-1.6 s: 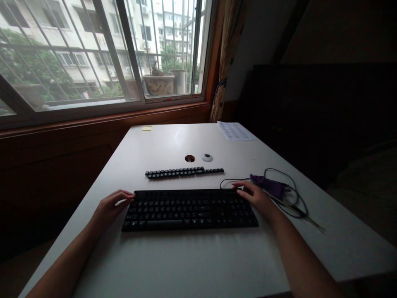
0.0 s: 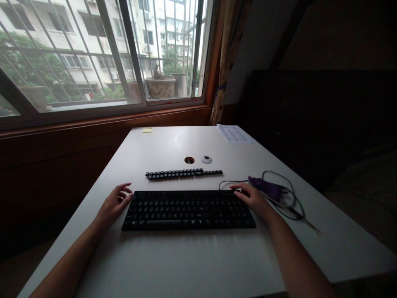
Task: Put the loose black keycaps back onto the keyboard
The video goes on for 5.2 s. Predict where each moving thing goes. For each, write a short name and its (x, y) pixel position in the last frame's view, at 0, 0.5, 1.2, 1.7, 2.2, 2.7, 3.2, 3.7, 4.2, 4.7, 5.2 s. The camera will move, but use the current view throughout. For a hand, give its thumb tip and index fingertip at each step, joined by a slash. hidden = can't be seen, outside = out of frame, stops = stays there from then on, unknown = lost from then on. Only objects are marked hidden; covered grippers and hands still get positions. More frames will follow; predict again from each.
black keycap: (150, 177) (150, 177) (150, 177) (150, 177) (150, 178) (146, 183) (137, 186) (138, 190) (140, 196) (140, 197) hidden
left hand: (132, 195)/(131, 186) (132, 195)/(132, 184) (132, 194)/(133, 186) (131, 192)/(135, 186) (147, 184)/(150, 176) (143, 187)/(146, 181) (137, 186)/(138, 182) (137, 190)/(138, 190) (140, 197)/(140, 198) (139, 199)/(140, 198) (137, 190)/(138, 186)

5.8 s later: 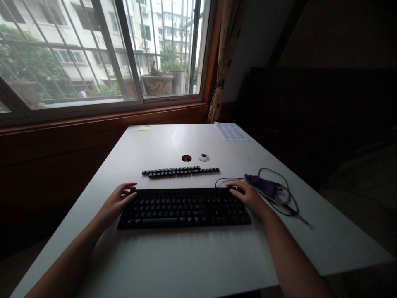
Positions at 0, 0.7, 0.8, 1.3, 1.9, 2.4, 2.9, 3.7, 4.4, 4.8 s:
left hand: (137, 192)/(137, 185) (137, 193)/(137, 185) (137, 193)/(137, 185) (135, 189)/(137, 186) (130, 192)/(134, 185) (131, 191)/(134, 186) (132, 190)/(134, 186) (128, 191)/(134, 188) (119, 189)/(123, 186) (121, 190)/(125, 186)
right hand: (232, 190)/(227, 187) (231, 190)/(226, 187) (231, 190)/(227, 187) (232, 190)/(227, 187) (232, 190)/(227, 187) (231, 190)/(227, 187) (231, 190)/(226, 187) (220, 185)/(215, 181) (156, 181)/(147, 172) (155, 183)/(146, 174)

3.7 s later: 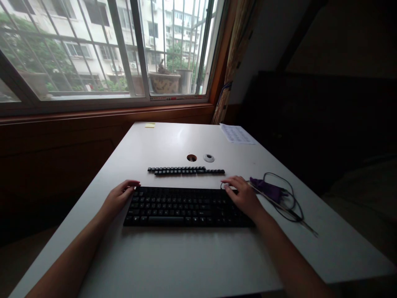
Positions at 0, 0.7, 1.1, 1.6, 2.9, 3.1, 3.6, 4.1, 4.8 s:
black keycap: (156, 172) (156, 172) (154, 175) (149, 182) (145, 194) (145, 194) hidden hidden hidden
left hand: (135, 187)/(140, 184) (125, 184)/(129, 181) (127, 185)/(131, 182) (128, 185)/(132, 182) (135, 194)/(138, 195) (136, 194)/(138, 194) (136, 192)/(139, 194) (136, 189)/(140, 189) (136, 190)/(140, 189)
right hand: (227, 187)/(222, 183) (162, 178)/(153, 169) (160, 180)/(152, 171) (150, 183)/(148, 179) (145, 197)/(146, 195) (146, 197)/(147, 194) (150, 188)/(148, 185) (148, 195)/(147, 185) (148, 193)/(148, 184)

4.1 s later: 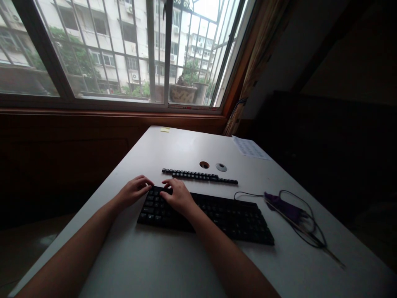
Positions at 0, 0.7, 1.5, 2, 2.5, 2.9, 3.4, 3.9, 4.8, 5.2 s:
black keycap: (174, 175) (174, 175) (174, 175) (174, 175) (173, 174) (172, 176) (171, 176) (170, 176) (168, 182) (169, 182)
right hand: (162, 194)/(162, 184) (162, 192)/(163, 183) (164, 190)/(163, 182) (169, 184)/(169, 176) (167, 185)/(170, 174) (168, 186)/(169, 173) (168, 186)/(169, 173) (169, 185)/(169, 174) (167, 185)/(166, 182) (173, 185)/(169, 177)

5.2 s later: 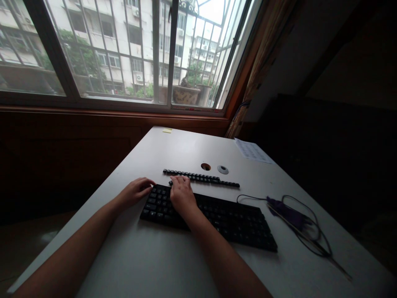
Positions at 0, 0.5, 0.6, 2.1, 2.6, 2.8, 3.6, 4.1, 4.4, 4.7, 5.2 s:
black keycap: (171, 183) (171, 184) (171, 184) (171, 186) (168, 192) stops
right hand: (174, 186)/(170, 177) (173, 187)/(169, 184) (173, 187)/(170, 185) (172, 188)/(169, 185) (169, 194)/(168, 191) (168, 196)/(168, 193) (170, 194)/(169, 193) (170, 192)/(169, 191) (169, 194)/(169, 192) stops

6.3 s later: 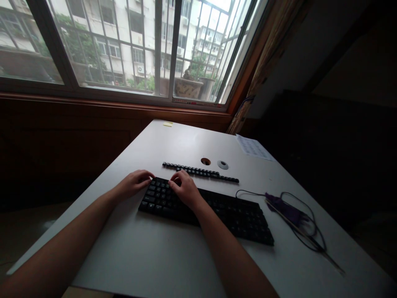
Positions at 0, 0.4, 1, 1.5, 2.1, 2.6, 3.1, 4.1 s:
black keycap: (177, 171) (177, 171) (177, 171) (177, 171) (178, 171) (177, 171) (174, 176) (175, 179)
right hand: (170, 182)/(171, 182) (168, 185)/(169, 178) (171, 184)/(170, 176) (170, 184)/(169, 175) (180, 180)/(177, 167) (177, 180)/(176, 166) (180, 180)/(175, 168) (177, 179)/(173, 179)

